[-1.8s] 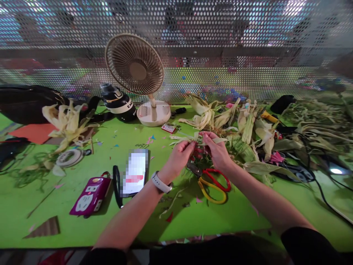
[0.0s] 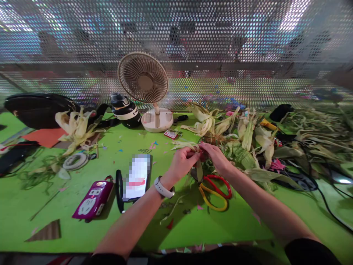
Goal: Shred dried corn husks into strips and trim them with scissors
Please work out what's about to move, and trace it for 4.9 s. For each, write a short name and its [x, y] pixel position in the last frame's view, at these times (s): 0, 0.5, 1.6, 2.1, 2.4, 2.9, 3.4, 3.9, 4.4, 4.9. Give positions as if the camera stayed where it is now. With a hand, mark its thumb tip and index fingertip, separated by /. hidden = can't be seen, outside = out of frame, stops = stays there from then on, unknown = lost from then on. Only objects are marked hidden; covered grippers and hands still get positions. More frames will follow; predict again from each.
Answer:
left hand: [205, 154]/[201, 154] [206, 157]/[206, 152] [201, 153]/[200, 149] [199, 152]/[198, 148] [200, 151]/[199, 145] [197, 152]/[199, 145] [198, 152]/[198, 146] [198, 154]/[198, 150] stops
right hand: [202, 143]/[199, 150] [199, 148]/[197, 147] [200, 149]/[198, 148] [201, 150]/[197, 151] [203, 149]/[198, 148] [203, 148]/[199, 146] [203, 149]/[199, 142] stops

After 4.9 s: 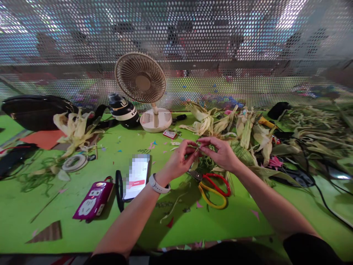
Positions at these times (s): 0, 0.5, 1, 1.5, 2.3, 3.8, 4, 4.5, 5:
pale green corn husk strip: [197, 146] [197, 146] [197, 148] [198, 147] [197, 151] [189, 145] [192, 147] [198, 148] [193, 145]
left hand: [200, 154]/[197, 148] [200, 154]/[197, 149] [200, 155]/[197, 150] [201, 155]/[196, 149] [201, 150]/[199, 149] [186, 139]/[190, 140] [191, 142]/[194, 145] [200, 148]/[200, 148] [195, 144]/[193, 146]
right hand: [201, 148]/[197, 141] [201, 149]/[197, 141] [201, 150]/[195, 142] [202, 149]/[197, 140] [206, 142]/[202, 134] [194, 157]/[194, 156] [195, 156]/[197, 157] [200, 151]/[205, 153] [202, 156]/[192, 152]

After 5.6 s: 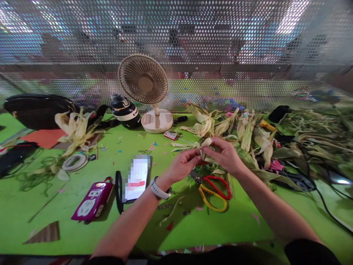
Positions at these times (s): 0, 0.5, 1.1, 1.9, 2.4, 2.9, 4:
left hand: [207, 158]/[208, 158] [206, 158]/[206, 160] [205, 154]/[202, 158] [205, 160]/[202, 165] [208, 166]/[212, 166] [207, 165]/[212, 166] [199, 152]/[196, 149]
right hand: [203, 148]/[203, 149] [203, 147]/[203, 149] [201, 148]/[203, 150] [206, 152]/[203, 150] [205, 149]/[203, 150] [205, 149]/[202, 150] [223, 150]/[220, 145]

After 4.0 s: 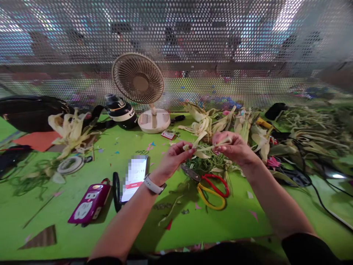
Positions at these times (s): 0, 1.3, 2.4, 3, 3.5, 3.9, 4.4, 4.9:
pale green corn husk strip: [201, 148] [198, 153] [198, 160] [197, 155] [198, 152] [196, 157] [193, 152] [196, 148]
left hand: [196, 151]/[193, 148] [201, 160]/[204, 155] [207, 167]/[204, 167] [203, 162]/[201, 155] [198, 152]/[198, 156] [189, 147]/[189, 152] [185, 142]/[184, 149] [189, 145]/[189, 149]
right hand: [220, 149]/[217, 144] [203, 154]/[201, 156] [203, 159]/[199, 161] [202, 155]/[198, 157] [202, 152]/[199, 152] [205, 145]/[197, 146] [201, 160]/[200, 153] [200, 147]/[202, 151]

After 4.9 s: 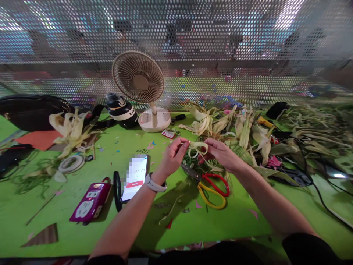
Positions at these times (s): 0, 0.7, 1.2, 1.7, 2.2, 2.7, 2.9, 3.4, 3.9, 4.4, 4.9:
left hand: [190, 144]/[189, 148] [183, 138]/[182, 143] [189, 144]/[190, 152] [191, 150]/[194, 153] [193, 144]/[191, 152] [191, 145]/[190, 150] [196, 150]/[195, 154] [192, 145]/[191, 156] [197, 153]/[201, 154] [200, 150]/[196, 158] [204, 154]/[197, 165]
right hand: [201, 146]/[202, 150] [211, 136]/[209, 140] [205, 143]/[203, 145] [209, 139]/[206, 141] [202, 148]/[198, 147] [201, 145]/[200, 149] [202, 146]/[200, 147] [210, 141]/[207, 141] [206, 143]/[204, 145] [202, 145]/[203, 149] [205, 141]/[206, 149]

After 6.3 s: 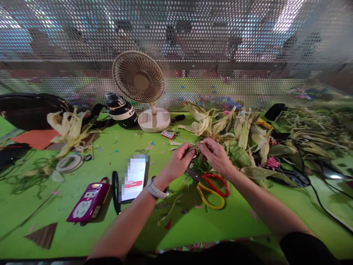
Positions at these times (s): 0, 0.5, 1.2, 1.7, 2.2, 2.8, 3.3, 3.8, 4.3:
left hand: [197, 150]/[195, 156] [197, 150]/[195, 156] [193, 154]/[193, 156] [196, 154]/[196, 158] [200, 153]/[201, 152] [202, 153]/[201, 154] [198, 149]/[198, 154] stops

